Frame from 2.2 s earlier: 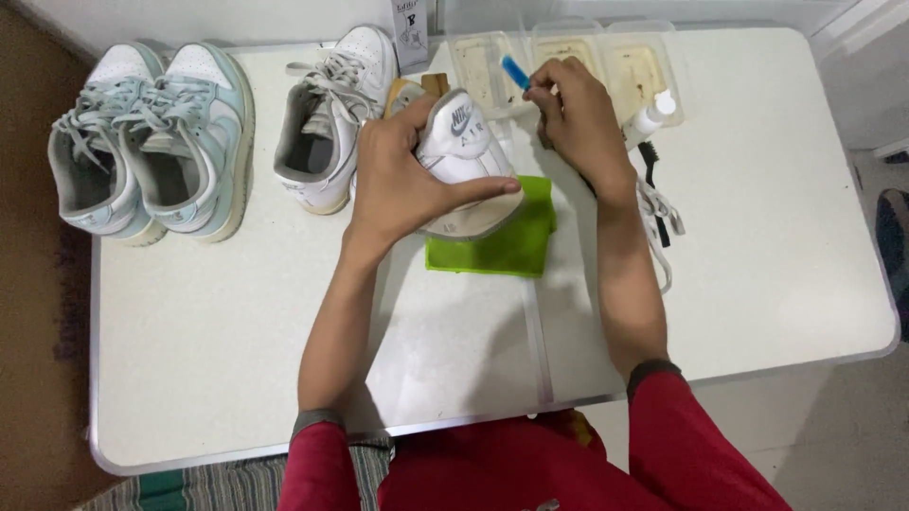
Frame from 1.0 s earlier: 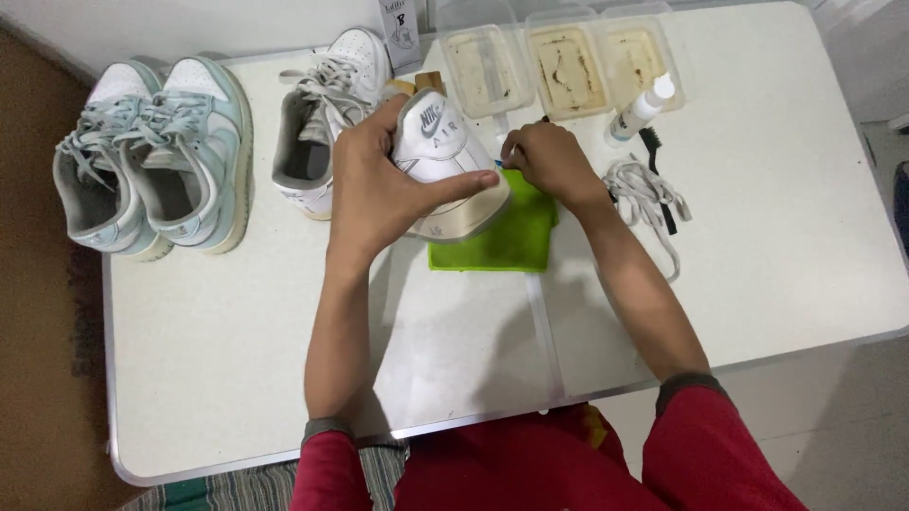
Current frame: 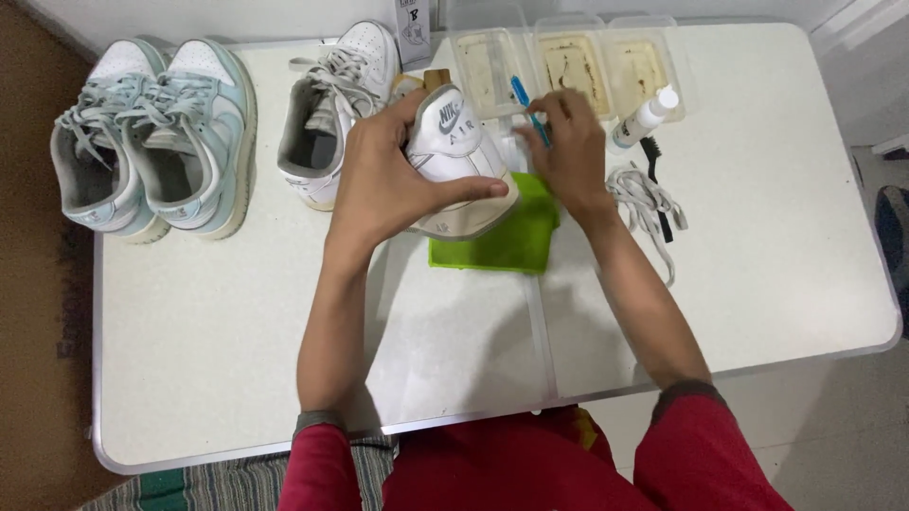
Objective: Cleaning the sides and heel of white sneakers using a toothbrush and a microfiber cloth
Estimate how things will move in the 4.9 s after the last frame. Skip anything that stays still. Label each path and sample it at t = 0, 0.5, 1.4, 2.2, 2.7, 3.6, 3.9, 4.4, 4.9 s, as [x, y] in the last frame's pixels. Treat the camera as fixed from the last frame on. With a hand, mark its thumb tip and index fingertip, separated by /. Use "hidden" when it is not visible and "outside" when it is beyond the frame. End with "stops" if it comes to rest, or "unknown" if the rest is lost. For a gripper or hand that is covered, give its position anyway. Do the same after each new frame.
white Nike Air sneaker without laces: [457, 159] [461, 167] [468, 139] [411, 172] [466, 143] [463, 164] [458, 166] [436, 172] [398, 133]
green microfiber cloth: [500, 236] [536, 194] [520, 54] [475, 93] [609, 69] [581, 75] [518, 79] [509, 108] [536, 220]
left hand: [508, 188]/[457, 120] [484, 217]/[468, 113] [537, 144]/[467, 139] [497, 146]/[443, 115] [514, 189]/[446, 158] [492, 188]/[439, 173] [470, 155]/[451, 145] [417, 147]/[416, 161] [356, 84]/[384, 63]
right hand: [515, 125]/[532, 112] [510, 200]/[509, 154] [530, 72]/[537, 90] [500, 139]/[517, 165] [665, 26]/[649, 21] [614, 44]/[627, 2] [519, 88]/[544, 44] [547, 123]/[482, 81] [515, 212]/[508, 206]

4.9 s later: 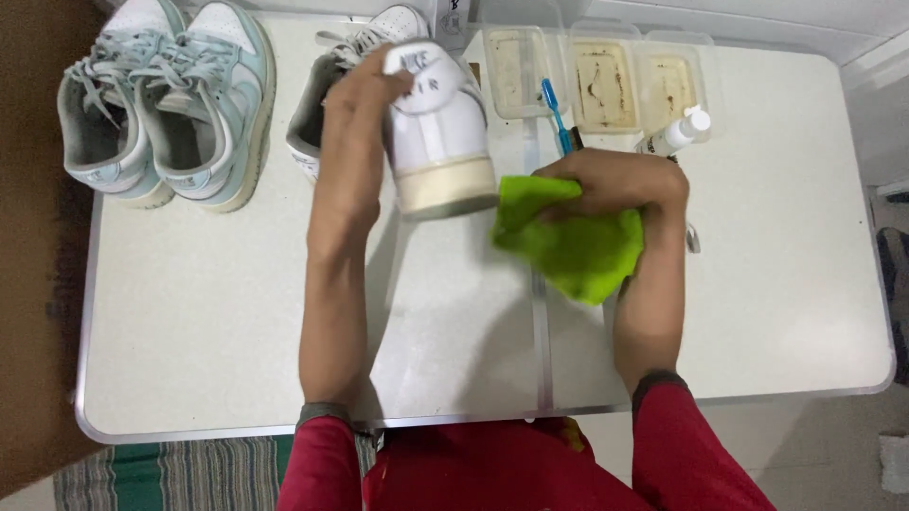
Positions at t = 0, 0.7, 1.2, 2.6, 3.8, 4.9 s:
white Nike Air sneaker without laces: [438, 132] [431, 149] [433, 165] [452, 139] [476, 153] [462, 154]
blue toothbrush: [562, 132] [569, 119] [570, 104] [520, 136] [565, 152] [539, 168]
green microfiber cloth: [571, 238] [527, 242] stops
left hand: [403, 77]/[431, 57] [419, 60]/[399, 115] [436, 67]/[435, 130] [440, 29]/[474, 68] [476, 52]/[432, 117] [463, 50]/[425, 115]
right hand: [538, 223]/[529, 214] [555, 123]/[564, 133] [578, 114]/[554, 74] [491, 140]/[503, 142] [532, 141]/[539, 174] [496, 167]/[517, 192]

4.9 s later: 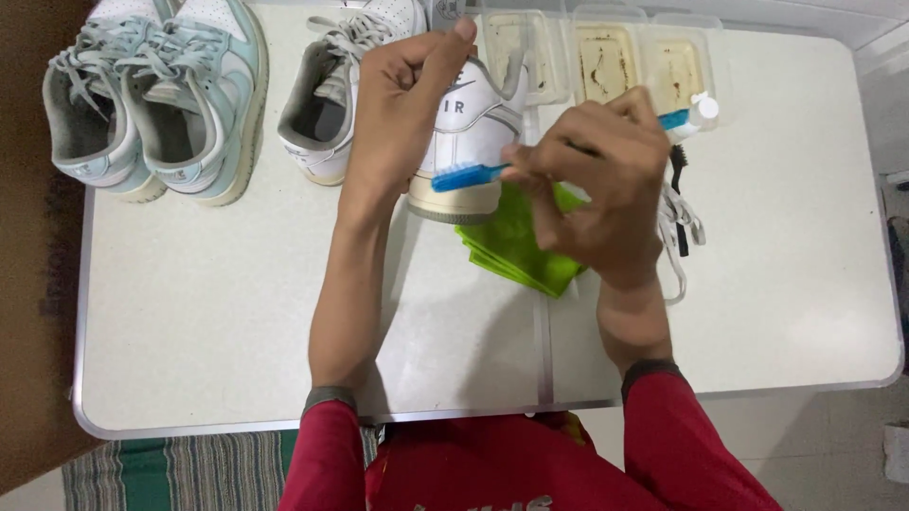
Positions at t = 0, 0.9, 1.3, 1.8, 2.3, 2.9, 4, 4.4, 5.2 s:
white Nike Air sneaker without laces: [466, 139] [494, 133] [493, 122] [497, 117] [490, 125] [484, 123] [472, 123] [472, 107] [484, 118]
blue toothbrush: [547, 153] [586, 122] [587, 111] [602, 99] [580, 120] [562, 117] [574, 96] [565, 110] [551, 132]
left hand: [467, 26]/[427, 98] [487, 21]/[504, 65] [475, 17]/[457, 75] [493, 16]/[480, 75] [489, 26]/[486, 76] [445, 4]/[460, 75] [439, 12]/[461, 57] [424, 5]/[435, 49] [454, 6]/[439, 72]
right hand: [502, 152]/[523, 179] [528, 123]/[550, 124] [531, 123]/[564, 131] [540, 102]/[564, 117] [528, 132]/[549, 136] [514, 126]/[527, 134] [534, 90]/[541, 91] [529, 106]/[558, 103] [507, 140]/[535, 138]

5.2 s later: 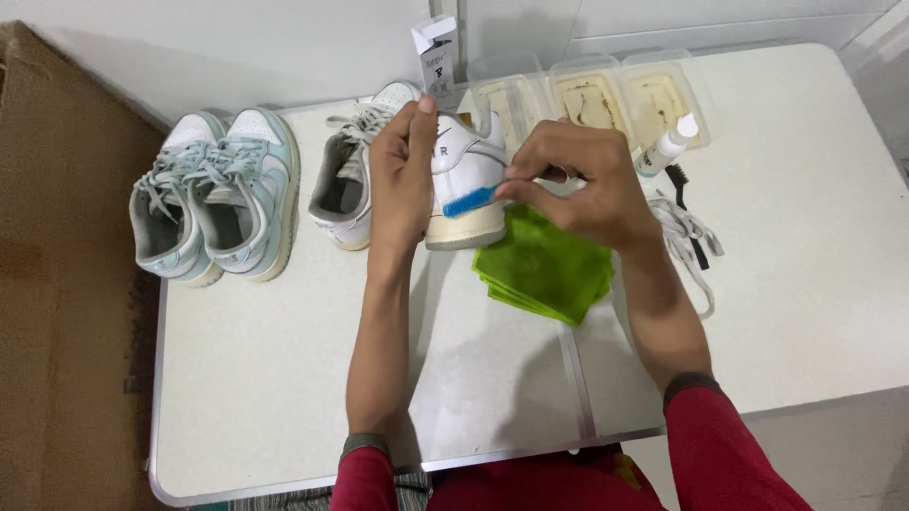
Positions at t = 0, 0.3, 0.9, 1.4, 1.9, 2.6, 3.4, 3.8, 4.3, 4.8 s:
blue toothbrush: [525, 182] [536, 175] [544, 153] [535, 153] [527, 169] [524, 161] [533, 159] [520, 174] [527, 151] [524, 164]
left hand: [426, 103]/[423, 151] [428, 103]/[420, 156] [431, 105]/[422, 157] [412, 104]/[437, 135] [410, 100]/[435, 140] [420, 103]/[442, 141] [423, 105]/[444, 142] [421, 105]/[441, 142] [419, 104]/[441, 141] [408, 102]/[433, 139]
right hand: [489, 194]/[513, 189] [484, 195]/[514, 186] [497, 159]/[515, 159] [504, 152]/[517, 164] [501, 172]/[521, 178] [498, 157]/[504, 168] [494, 173]/[505, 183] [473, 186]/[474, 183] [496, 154]/[507, 155] [496, 172]/[512, 176]

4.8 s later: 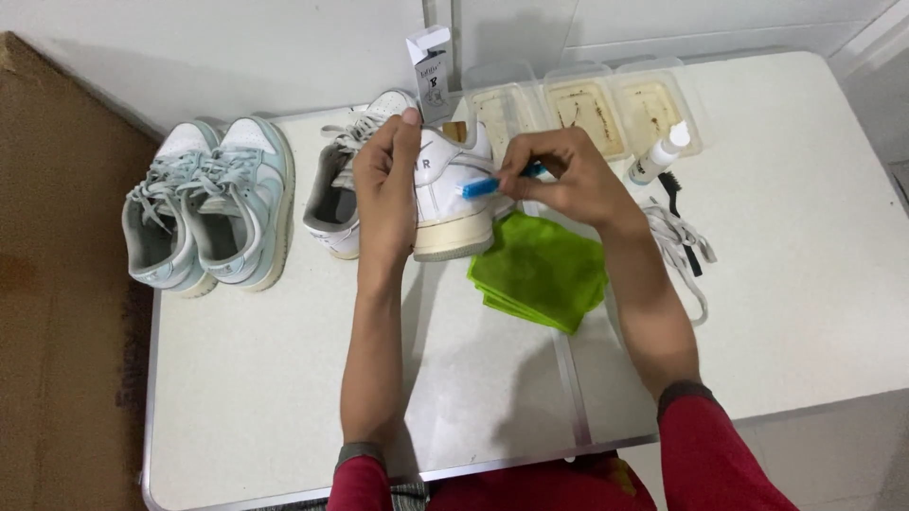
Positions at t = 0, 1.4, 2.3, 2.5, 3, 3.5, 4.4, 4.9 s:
blue toothbrush: [517, 176] [519, 161] [518, 161] [514, 166] [507, 195] [520, 167] [515, 169] [515, 187]
right hand: [489, 183]/[505, 188] [504, 160]/[517, 172] [503, 161]/[517, 169] [497, 168]/[509, 176] [473, 198]/[497, 203] [500, 155]/[508, 174] [490, 168]/[505, 177] [471, 198]/[486, 200]

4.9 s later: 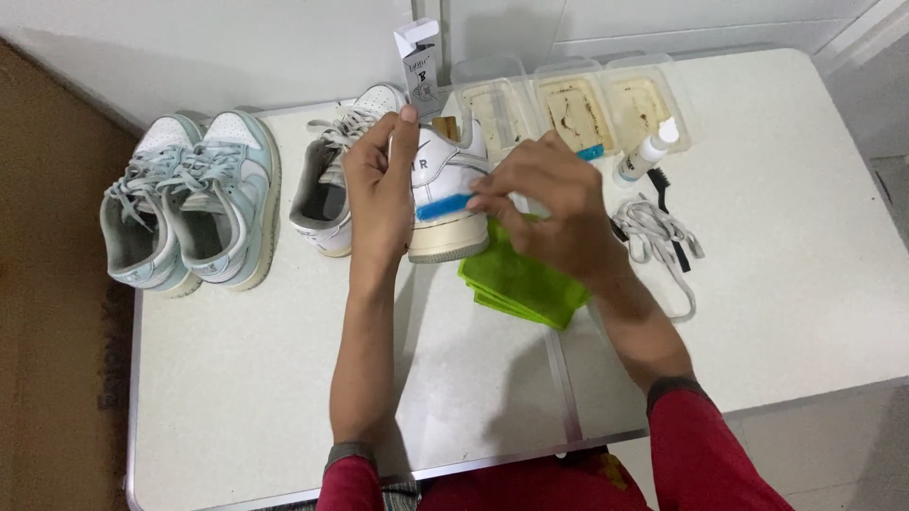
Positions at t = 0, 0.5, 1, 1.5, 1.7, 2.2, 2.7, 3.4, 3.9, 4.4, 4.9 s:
blue toothbrush: [507, 183] [509, 161] [503, 184] [503, 178] [502, 157] [502, 169] [499, 186] [507, 165] [552, 156] [539, 165] [542, 166]
left hand: [400, 111]/[425, 145] [396, 114]/[422, 142] [383, 110]/[408, 140] [380, 113]/[407, 141] [374, 114]/[400, 140] [380, 101]/[370, 160] [383, 115]/[410, 144] [395, 114]/[421, 145] [400, 115]/[426, 147] [398, 117]/[420, 148] [393, 113]/[414, 150]
right hand: [462, 194]/[477, 197] [479, 158]/[493, 169] [483, 189]/[489, 200] [479, 184]/[490, 195] [479, 157]/[493, 169] [486, 174]/[504, 181] [478, 191]/[491, 197] [479, 159]/[488, 167] [536, 143]/[547, 139] [530, 147]/[546, 130] [512, 260]/[537, 253]

